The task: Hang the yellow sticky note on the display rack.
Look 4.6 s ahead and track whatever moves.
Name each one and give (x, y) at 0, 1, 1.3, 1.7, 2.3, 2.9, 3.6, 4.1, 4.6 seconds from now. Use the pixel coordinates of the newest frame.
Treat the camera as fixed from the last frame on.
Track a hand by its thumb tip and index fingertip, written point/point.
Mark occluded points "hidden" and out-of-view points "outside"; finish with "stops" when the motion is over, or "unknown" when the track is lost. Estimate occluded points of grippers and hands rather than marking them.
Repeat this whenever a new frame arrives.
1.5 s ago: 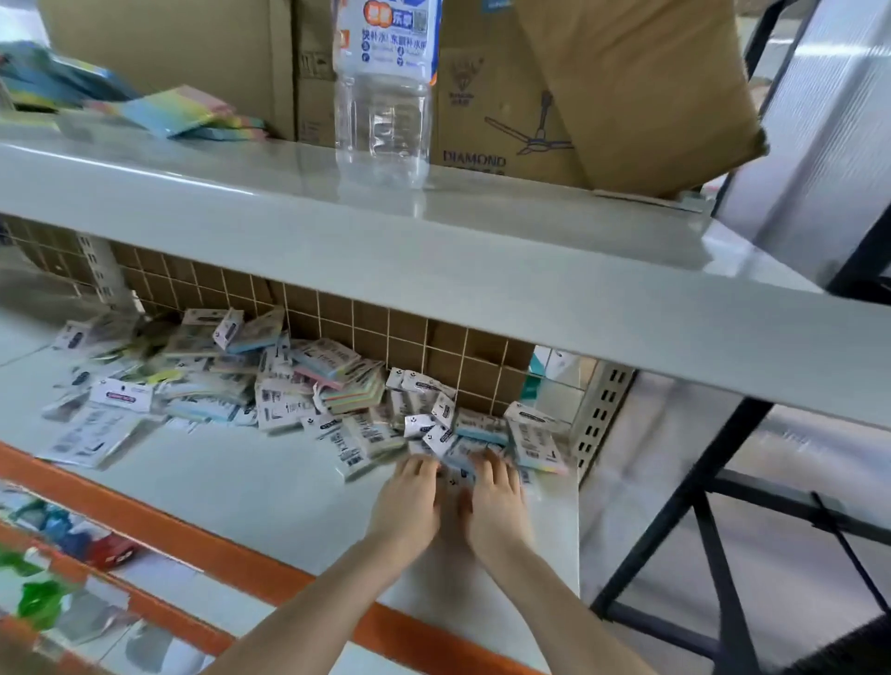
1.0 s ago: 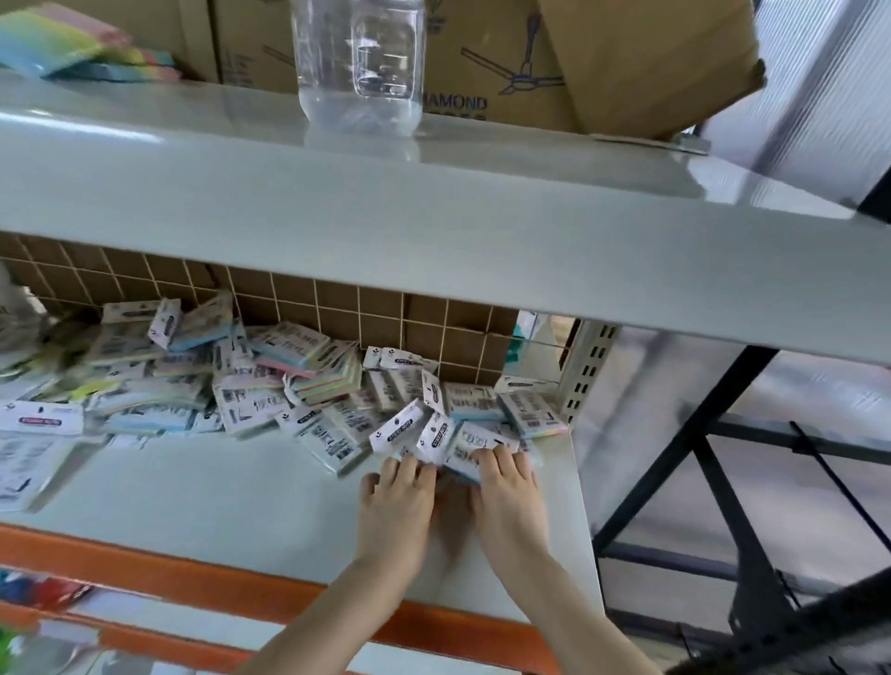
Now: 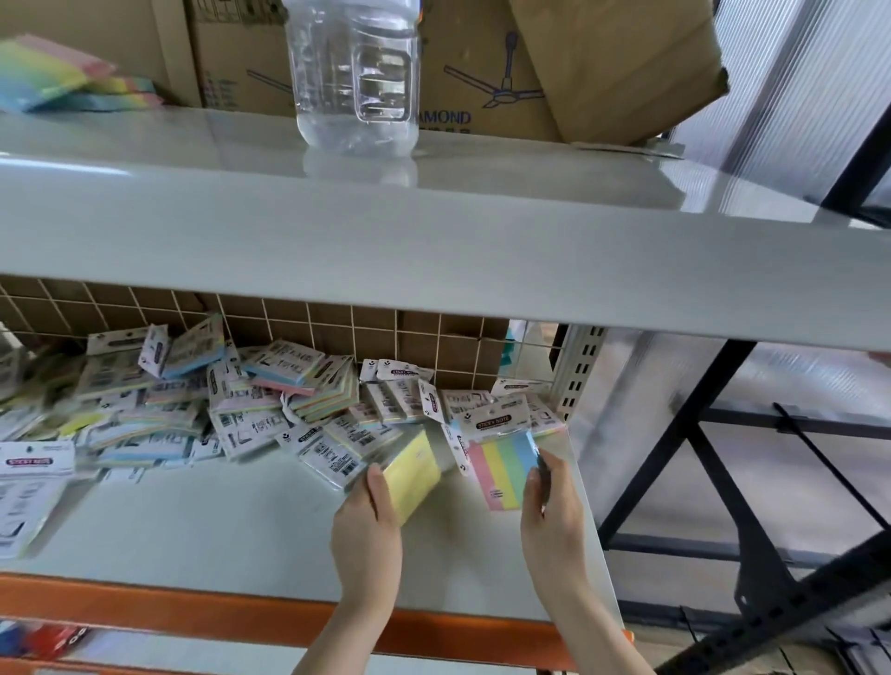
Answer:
yellow sticky note pack: (409, 475) (493, 464) (585, 562) outside outside outside outside outside outside
multicolor striped sticky note pack: (501, 459) (569, 487) (674, 546) outside outside outside outside outside outside
left hand: (372, 463)/(388, 475) (522, 541)/(491, 487) (617, 663)/(573, 582) outside/(739, 670) outside outside outside outside outside
right hand: (532, 473)/(529, 456) (580, 488)/(583, 455) (650, 558)/(625, 539) outside outside outside outside outside outside

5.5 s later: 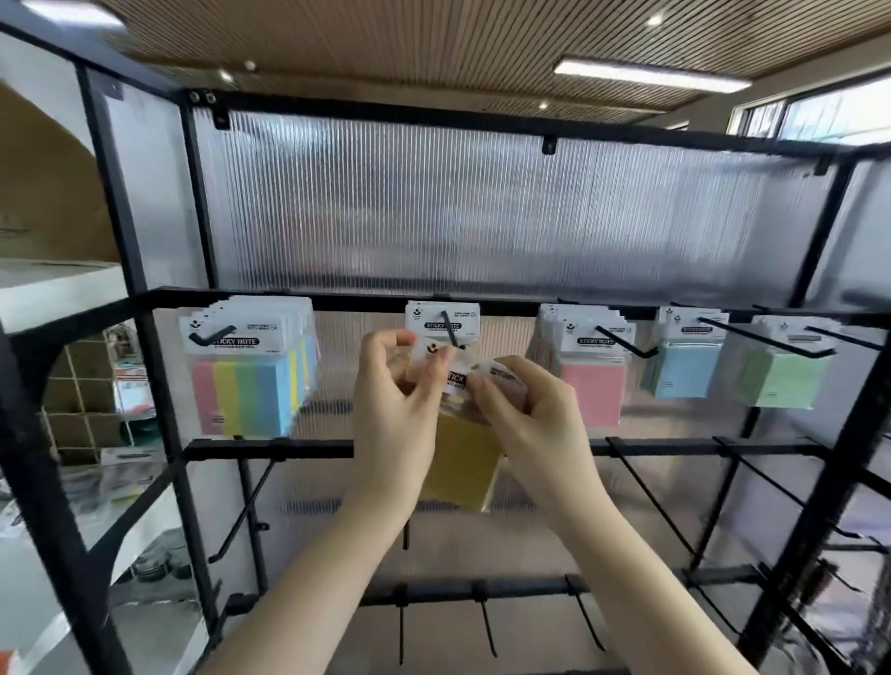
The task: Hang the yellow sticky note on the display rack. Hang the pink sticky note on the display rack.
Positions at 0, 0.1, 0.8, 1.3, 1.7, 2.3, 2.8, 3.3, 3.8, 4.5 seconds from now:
yellow sticky note pack: (462, 443) (465, 434) (464, 412) (463, 416) (450, 386) (442, 359) stops
left hand: (447, 344)/(423, 338) (454, 337)/(439, 345) (444, 332)/(437, 360) (438, 343)/(433, 359) (425, 360)/(399, 355) (414, 365)/(403, 378) (372, 443)/(372, 452) (197, 506)/(218, 491) outside outside
right hand: (470, 375)/(468, 396) (474, 358)/(471, 379) (463, 339)/(463, 358) (475, 354)/(479, 379) (473, 363)/(491, 353) (466, 370)/(481, 374) (409, 434)/(411, 447) (255, 470)/(257, 481) outside outside

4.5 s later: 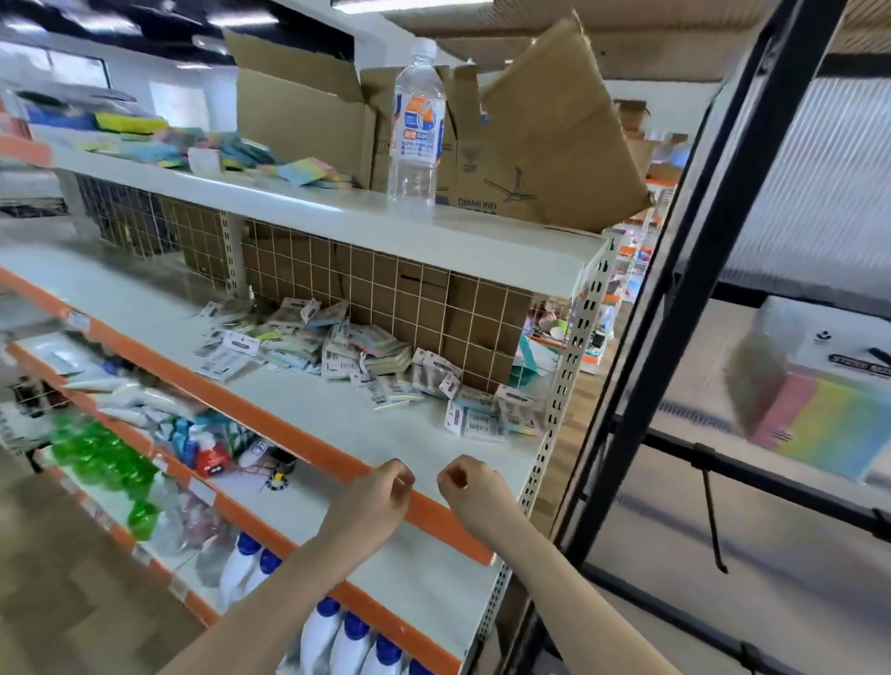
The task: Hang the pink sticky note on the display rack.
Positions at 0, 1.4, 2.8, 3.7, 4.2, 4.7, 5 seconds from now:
pink sticky note pack: (476, 425) (480, 423) (464, 430) (501, 518) outside (848, 634) outside
multicolor striped sticky note pack: (473, 398) (465, 389) (420, 390) (459, 479) (606, 625) (779, 512) (853, 447)
left hand: (408, 483)/(415, 480) (447, 397)/(451, 389) (425, 379)/(426, 378) (493, 434)/(515, 437) (739, 596)/(752, 602) (849, 468)/(854, 477) outside
right hand: (442, 472)/(441, 482) (463, 433)/(465, 416) (468, 425)/(467, 432) (524, 454)/(527, 444) (698, 607)/(704, 632) (883, 530)/(888, 555) outside

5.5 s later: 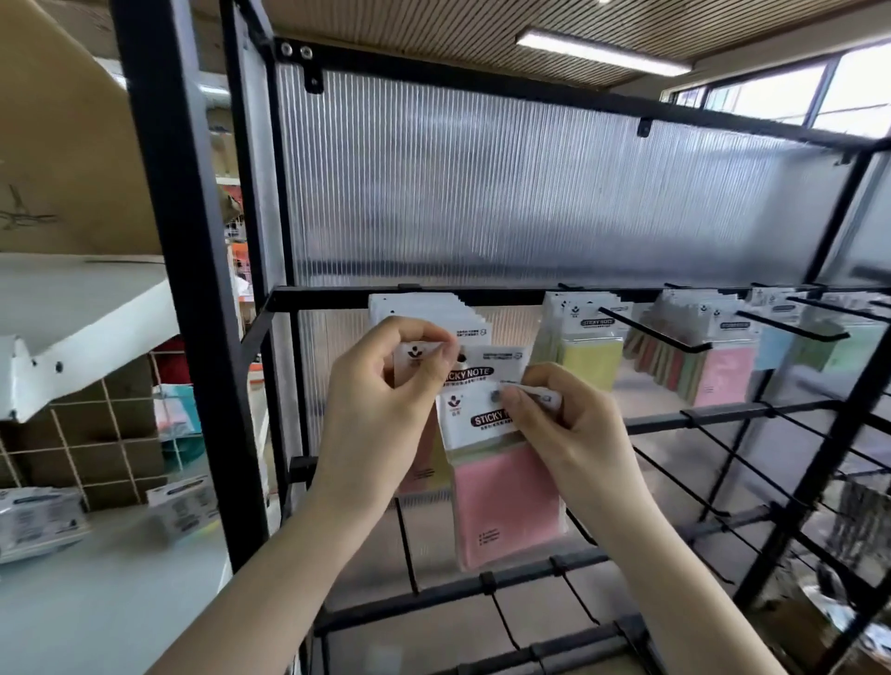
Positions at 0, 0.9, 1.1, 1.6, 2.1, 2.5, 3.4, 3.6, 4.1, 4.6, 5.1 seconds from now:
pink sticky note pack: (501, 482) (495, 442) (492, 430) (568, 461) (747, 494) (846, 502) (856, 392) (844, 388) (848, 379) (817, 389) (756, 361)
multicolor striped sticky note pack: (439, 418) (423, 385) (428, 368) (442, 396) stops
left hand: (463, 342)/(460, 341) (421, 358)/(380, 337) (419, 351)/(390, 340) (481, 424)/(476, 416) (708, 453)/(684, 430) (822, 433)/(833, 446) (852, 337)/(848, 329) (839, 339)/(827, 324) (850, 330)/(833, 331) (823, 328)/(796, 347) (736, 343)/(706, 333)
right hand: (499, 388)/(502, 410) (479, 371)/(511, 369) (477, 362)/(507, 369) (553, 401)/(562, 407) (718, 439)/(741, 449) (810, 432)/(811, 436) (849, 332)/(872, 326) (843, 330)/(859, 324) (844, 333)/(830, 329) (811, 325)/(815, 324) (757, 341)/(774, 320)

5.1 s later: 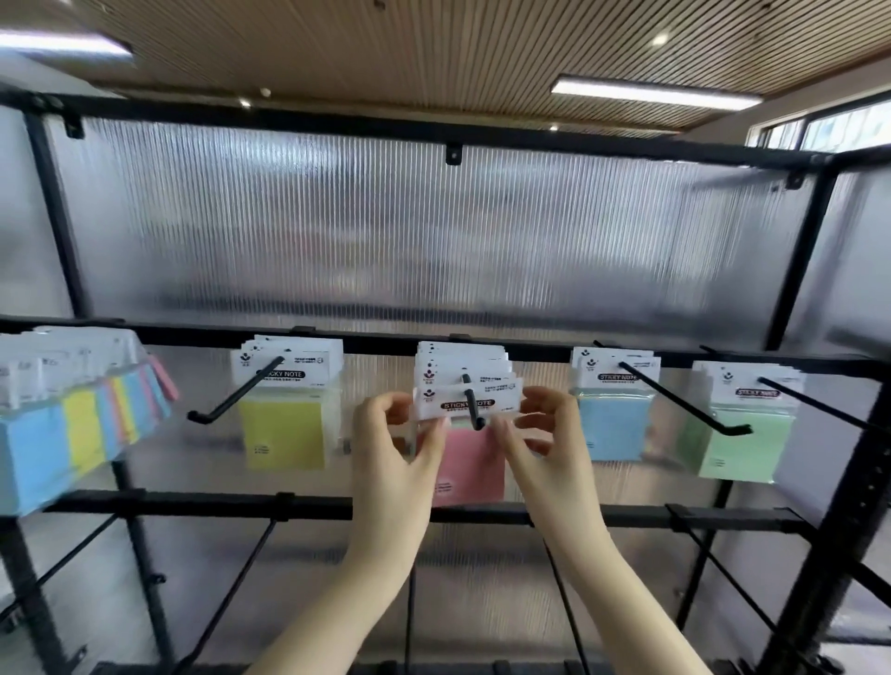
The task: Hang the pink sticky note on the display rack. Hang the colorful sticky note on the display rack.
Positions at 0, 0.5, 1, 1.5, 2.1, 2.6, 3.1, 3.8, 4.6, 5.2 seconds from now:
left hand: (446, 418)/(415, 400) (438, 421)/(428, 425) (342, 573)/(362, 558) outside outside outside outside outside outside outside
right hand: (492, 418)/(518, 391) (490, 424)/(507, 414) (453, 537)/(455, 527) (116, 609)/(109, 621) outside outside outside outside outside outside

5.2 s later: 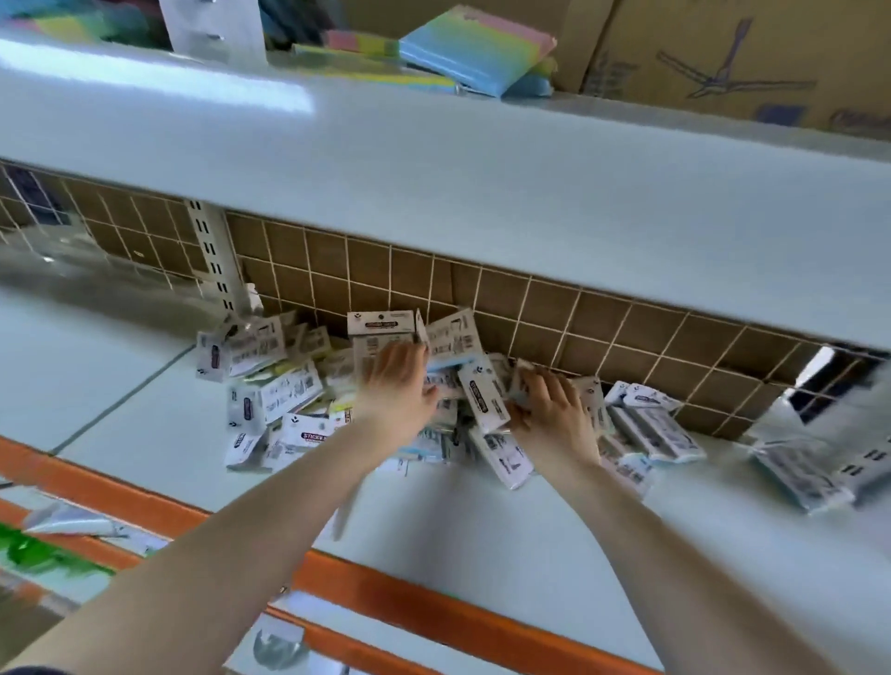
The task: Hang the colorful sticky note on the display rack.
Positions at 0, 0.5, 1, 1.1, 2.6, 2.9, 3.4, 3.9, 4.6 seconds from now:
multicolor striped sticky note pack: hidden (533, 420) (533, 420) (537, 432) (536, 471) (616, 497) outside outside hidden
multicolor striped sticky note pack: (536, 390) (553, 438) (564, 483) (578, 486) (632, 520) (687, 569) outside outside hidden
left hand: (437, 381)/(419, 352) (447, 457)/(436, 407) (503, 477)/(515, 445) (515, 457)/(531, 434) (519, 466)/(530, 443) (592, 491)/(615, 473) outside unknown
right hand: (506, 399)/(520, 373) (532, 461)/(530, 416) (550, 524)/(550, 476) (567, 511)/(575, 473) (661, 506)/(654, 492) (719, 536)/(720, 539) outside unknown

